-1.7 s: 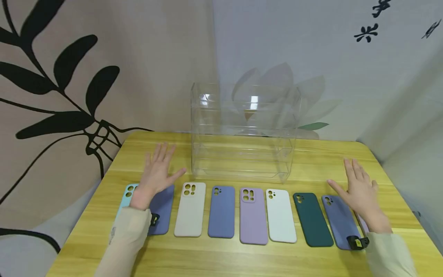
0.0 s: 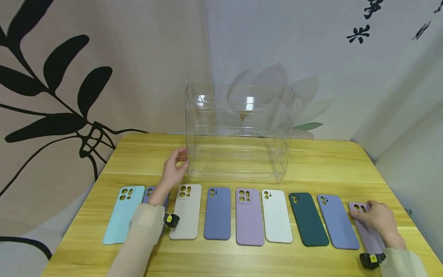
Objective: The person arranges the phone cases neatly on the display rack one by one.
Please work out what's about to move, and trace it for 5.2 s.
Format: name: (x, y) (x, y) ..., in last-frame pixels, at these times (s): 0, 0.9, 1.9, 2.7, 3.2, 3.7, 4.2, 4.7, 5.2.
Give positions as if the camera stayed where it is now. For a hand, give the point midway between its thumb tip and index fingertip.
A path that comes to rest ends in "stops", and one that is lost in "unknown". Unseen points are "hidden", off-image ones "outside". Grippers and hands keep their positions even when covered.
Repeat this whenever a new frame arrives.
lilac phone case: (368, 229) (370, 219) (329, 191) (282, 166) (245, 150) (215, 116) (206, 93) (205, 103) (205, 108)
right hand: (356, 208) (358, 191) (321, 164) (274, 144) (239, 129) (209, 95) (200, 72) (199, 84) (199, 86)

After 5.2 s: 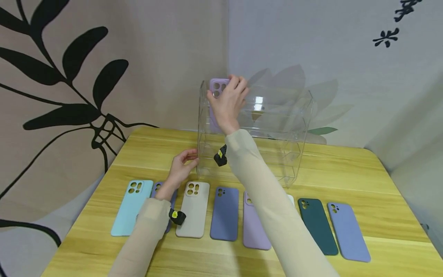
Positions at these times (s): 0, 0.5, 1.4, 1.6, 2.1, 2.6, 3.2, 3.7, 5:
right hand: (215, 84) (217, 87) (226, 122) (228, 132) (237, 157) (264, 178) (310, 196) (332, 205) (334, 210)

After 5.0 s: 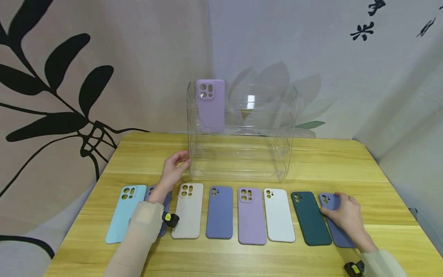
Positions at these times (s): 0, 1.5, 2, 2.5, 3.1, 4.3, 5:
periwinkle blue phone case: (339, 220) (310, 177) (288, 157) (264, 138) (249, 108) (243, 105) (242, 108)
right hand: (326, 202) (302, 159) (280, 140) (255, 121) (246, 88) (241, 88) (239, 90)

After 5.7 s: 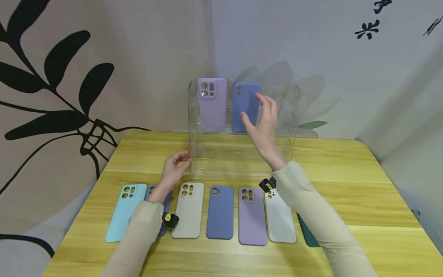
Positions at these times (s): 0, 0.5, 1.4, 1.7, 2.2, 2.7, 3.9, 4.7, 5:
dark green phone case: (307, 233) (307, 233) (307, 233) (307, 233) (307, 233) (314, 219) (313, 208) (303, 182) (296, 168)
right hand: (246, 103) (256, 130) (289, 178) (295, 191) (301, 200) (300, 203) (302, 190) (294, 168) (289, 155)

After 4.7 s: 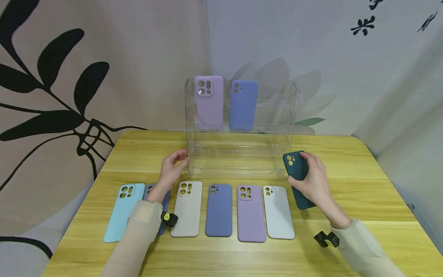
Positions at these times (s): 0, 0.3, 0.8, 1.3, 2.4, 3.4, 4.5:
dark green phone case: (300, 180) (294, 167) (284, 138) (279, 105) (274, 99) (272, 107) (274, 106)
right hand: (291, 165) (287, 152) (279, 123) (277, 88) (272, 85) (269, 95) (280, 131)

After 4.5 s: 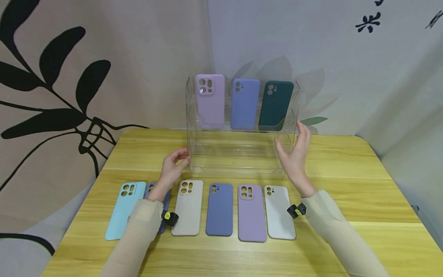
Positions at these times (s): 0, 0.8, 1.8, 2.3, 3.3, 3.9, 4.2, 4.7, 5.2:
white phone case: (280, 212) (280, 212) (280, 212) (280, 212) (286, 214) (280, 203) (270, 196) (249, 176) (227, 145)
right hand: (282, 130) (278, 179) (271, 191) (268, 192) (271, 194) (266, 183) (257, 176) (239, 157) (219, 128)

